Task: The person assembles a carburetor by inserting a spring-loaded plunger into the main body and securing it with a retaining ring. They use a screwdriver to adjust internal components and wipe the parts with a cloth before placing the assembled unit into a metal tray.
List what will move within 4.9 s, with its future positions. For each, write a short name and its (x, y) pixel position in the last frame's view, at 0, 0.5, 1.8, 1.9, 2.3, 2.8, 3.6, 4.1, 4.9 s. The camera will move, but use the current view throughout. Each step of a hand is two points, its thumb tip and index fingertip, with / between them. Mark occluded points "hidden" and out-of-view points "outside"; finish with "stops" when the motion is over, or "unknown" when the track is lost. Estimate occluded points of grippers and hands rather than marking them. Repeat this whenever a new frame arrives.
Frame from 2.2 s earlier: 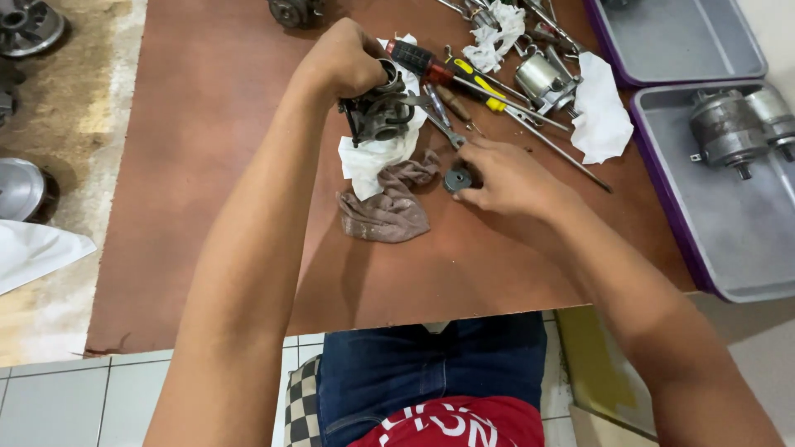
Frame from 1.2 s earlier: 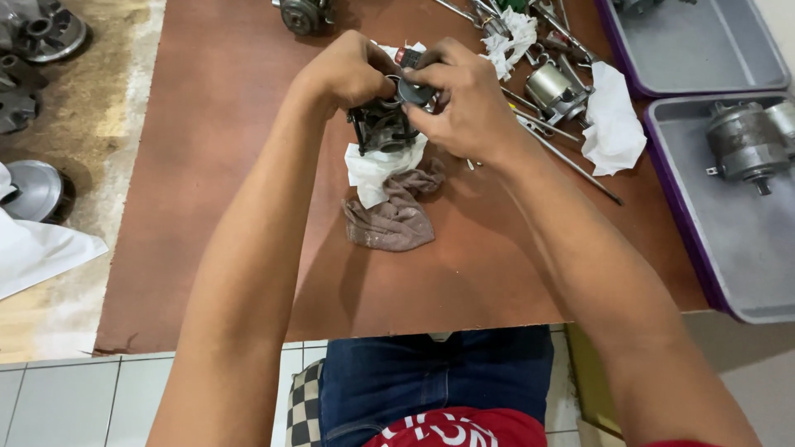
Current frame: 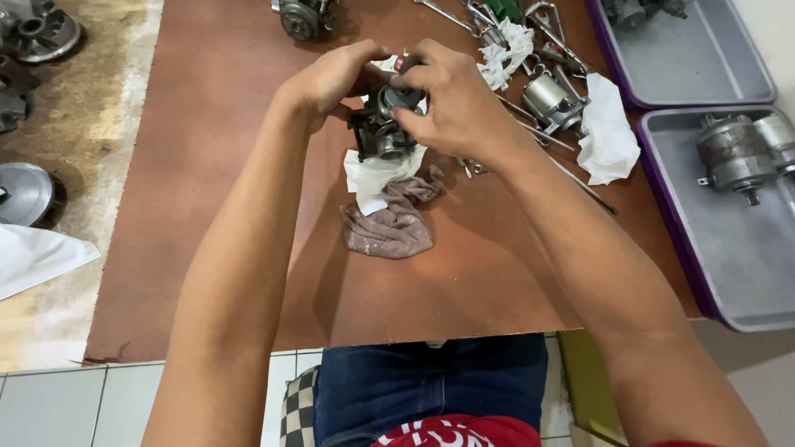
grey metal carburetor body: (385, 130) (382, 133) (395, 127) (396, 128) (395, 129) (399, 130) (394, 137) (398, 141) (399, 130)
dark grey ribbed screw cap: (401, 97) (395, 103) (398, 95) (400, 96) (397, 95) (404, 92) (399, 79) (396, 107) (402, 113)
left hand: (379, 46)/(395, 83) (381, 43)/(394, 89) (391, 166)/(404, 90) (393, 166)/(404, 93) (394, 163)/(396, 103) (400, 166)/(394, 83) (413, 100)/(419, 88) (420, 130)/(419, 98) (416, 152)/(418, 107)
right hand: (400, 114)/(394, 85) (395, 115)/(393, 90) (405, 109)/(386, 82) (407, 109)/(380, 80) (394, 104)/(407, 76) (402, 104)/(431, 82) (396, 84)/(443, 84) (381, 87)/(444, 93) (434, 110)/(388, 90)

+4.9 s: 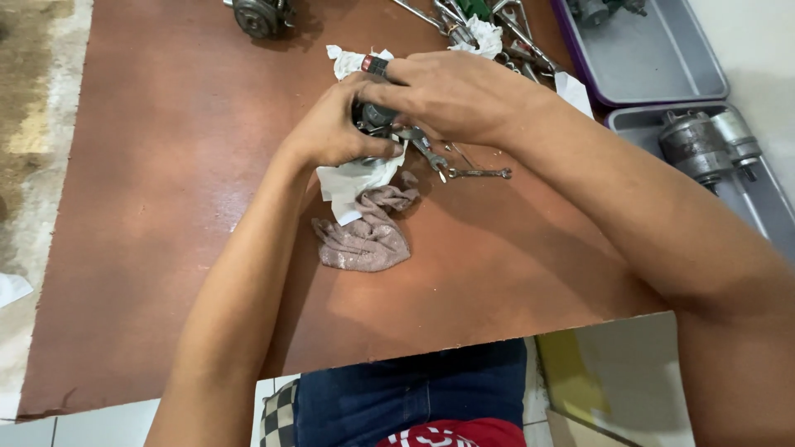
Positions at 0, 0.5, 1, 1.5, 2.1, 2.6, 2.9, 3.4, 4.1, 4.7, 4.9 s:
dark grey ribbed screw cap: (378, 114) (385, 107) (382, 122) hidden hidden (393, 113) (396, 110) (397, 117) stops
left hand: (393, 154)/(393, 105) (390, 143)/(385, 112) (390, 147)/(390, 108) (375, 127)/(382, 107) (389, 144)/(387, 110) (397, 142)/(387, 109) (397, 141)/(389, 107) (396, 151)/(388, 114) (398, 146)/(392, 111) (384, 137)/(380, 117) (383, 142)/(387, 120)
right hand: (412, 110)/(362, 89) (391, 117)/(391, 86) (358, 125)/(382, 96) (368, 93)/(399, 98) (356, 95)/(405, 107) (407, 128)/(402, 107) (408, 127)/(404, 100) (376, 127)/(410, 90) (372, 131)/(393, 101) (374, 95)/(418, 107) (381, 132)/(404, 93)

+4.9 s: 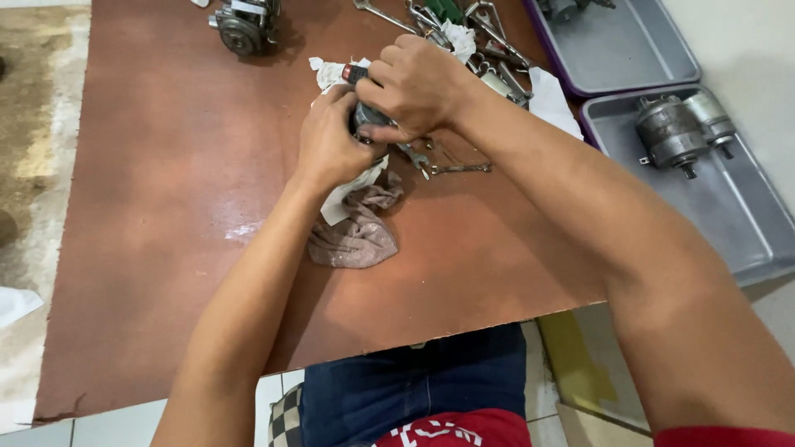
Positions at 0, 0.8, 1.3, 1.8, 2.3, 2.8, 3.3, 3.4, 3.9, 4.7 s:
grey metal carburetor body: (365, 130) hidden hidden (377, 106) (385, 97) (383, 98) (385, 112) (385, 112) (386, 115) (394, 125)
dark grey ribbed screw cap: (370, 115) (374, 96) (372, 99) (434, 82) (442, 89) (439, 102) (437, 107) stops
left hand: (364, 137)/(367, 116) (373, 131)/(367, 109) (367, 125)/(364, 104) (380, 98)/(303, 0) (335, 64)/(351, 60) (384, 104)/(347, 50) (388, 141)/(358, 89) (389, 140)/(360, 90) (388, 146)/(361, 96) (401, 152)/(372, 106)
right hand: (360, 127)/(379, 88) (357, 111)/(405, 101) (361, 110)/(396, 84) (426, 74)/(419, 82) (440, 85)/(423, 71) (440, 91)/(426, 66) (438, 106)/(422, 78) (441, 105)/(426, 78) (443, 111)/(428, 84) (441, 108)/(421, 89)

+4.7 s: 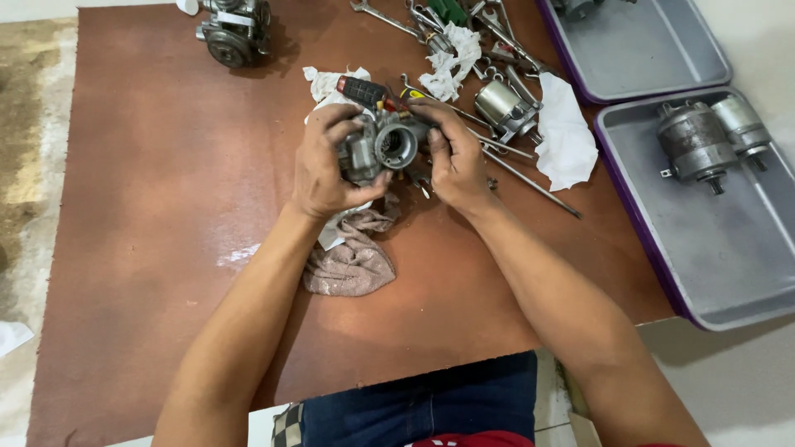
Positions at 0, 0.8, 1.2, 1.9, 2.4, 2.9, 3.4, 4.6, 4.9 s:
grey metal carburetor body: (383, 144) (379, 145) (377, 145) (377, 145) (373, 141) (363, 140) (355, 145) (371, 145) (374, 143)
dark grey ribbed screw cap: (429, 129) hidden hidden (421, 134) (422, 128) (419, 130) (405, 141) (422, 148) (423, 146)
left hand: (392, 171)/(357, 125) (387, 164)/(352, 137) (388, 163)/(353, 138) (384, 162)/(350, 139) (375, 161)/(339, 138) (360, 158)/(330, 133) (313, 135)/(302, 121) (327, 147)/(334, 137) (338, 143)/(327, 141)
right hand: (433, 125)/(410, 105) (399, 156)/(400, 126) (392, 168)/(393, 142) (432, 145)/(420, 111) (431, 147)/(423, 115) (423, 143)/(421, 115) (403, 152)/(404, 121) (424, 129)/(420, 151) (426, 127)/(418, 155)

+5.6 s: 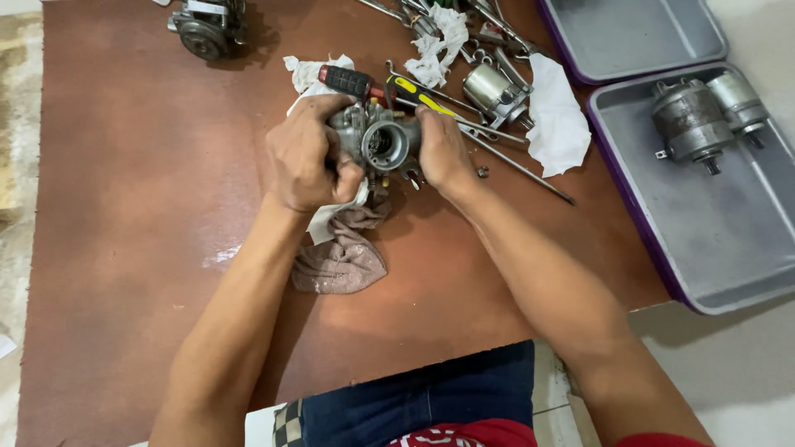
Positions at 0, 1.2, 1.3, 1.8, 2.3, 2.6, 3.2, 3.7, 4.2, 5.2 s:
grey metal carburetor body: (373, 140) (359, 118) (354, 111) (364, 122) (372, 132) (372, 138) (362, 127) (353, 123) (350, 122) (339, 138)
dark grey ribbed screw cap: hidden (427, 118) (424, 111) (430, 126) hidden hidden hidden hidden (419, 130) (404, 161)
left hand: (349, 147)/(334, 153) (316, 112)/(320, 103) (303, 113)/(293, 122) (316, 124)/(306, 123) (347, 136)/(331, 133) (352, 145)/(321, 150) (302, 118)/(295, 91) (291, 102)/(297, 78) (287, 102)/(309, 89) (274, 96)/(304, 100)
right hand: (416, 111)/(401, 143) (432, 92)/(396, 130) (423, 118)/(407, 121) (433, 119)/(423, 129) (424, 106)/(405, 132) (418, 98)/(390, 140) (416, 100)/(386, 124) (416, 112)/(393, 125) (406, 120)/(393, 108) (392, 130)/(387, 145)

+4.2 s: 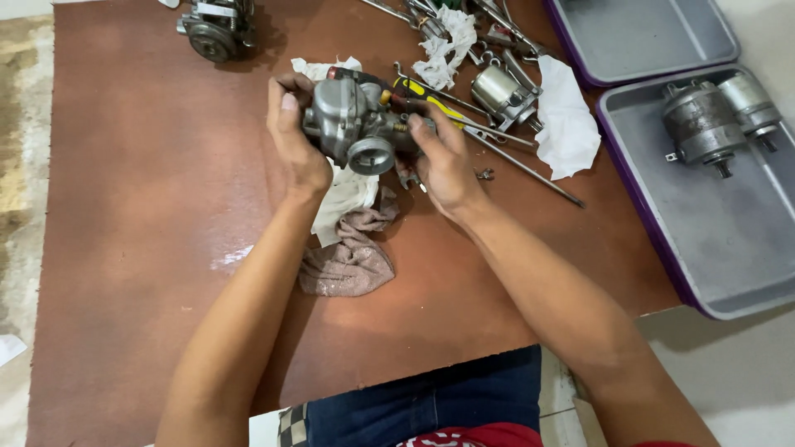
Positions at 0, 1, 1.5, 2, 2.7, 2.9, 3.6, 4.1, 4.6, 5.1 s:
grey metal carburetor body: (354, 123) (342, 139) (343, 142) (346, 146) (342, 153) (343, 153) (348, 149) (376, 140) stops
dark grey ribbed screw cap: (422, 132) (407, 163) (406, 171) (407, 173) (400, 187) (400, 186) (409, 176) (435, 140) stops
left hand: (293, 103)/(314, 90) (278, 97)/(308, 101) (276, 92)/(305, 97) (279, 98)/(310, 102) (286, 105)/(320, 115) (293, 102)/(332, 114) (295, 101)/(334, 109) (382, 149)/(358, 93) (341, 124)/(364, 104) (340, 126)/(365, 104)
right hand: (410, 122)/(397, 109) (396, 131)/(390, 147) (392, 136)/(393, 153) (392, 138)/(396, 154) (385, 157)/(386, 174) (384, 157)/(385, 174) (395, 146)/(392, 163) (437, 117)/(413, 134) stops

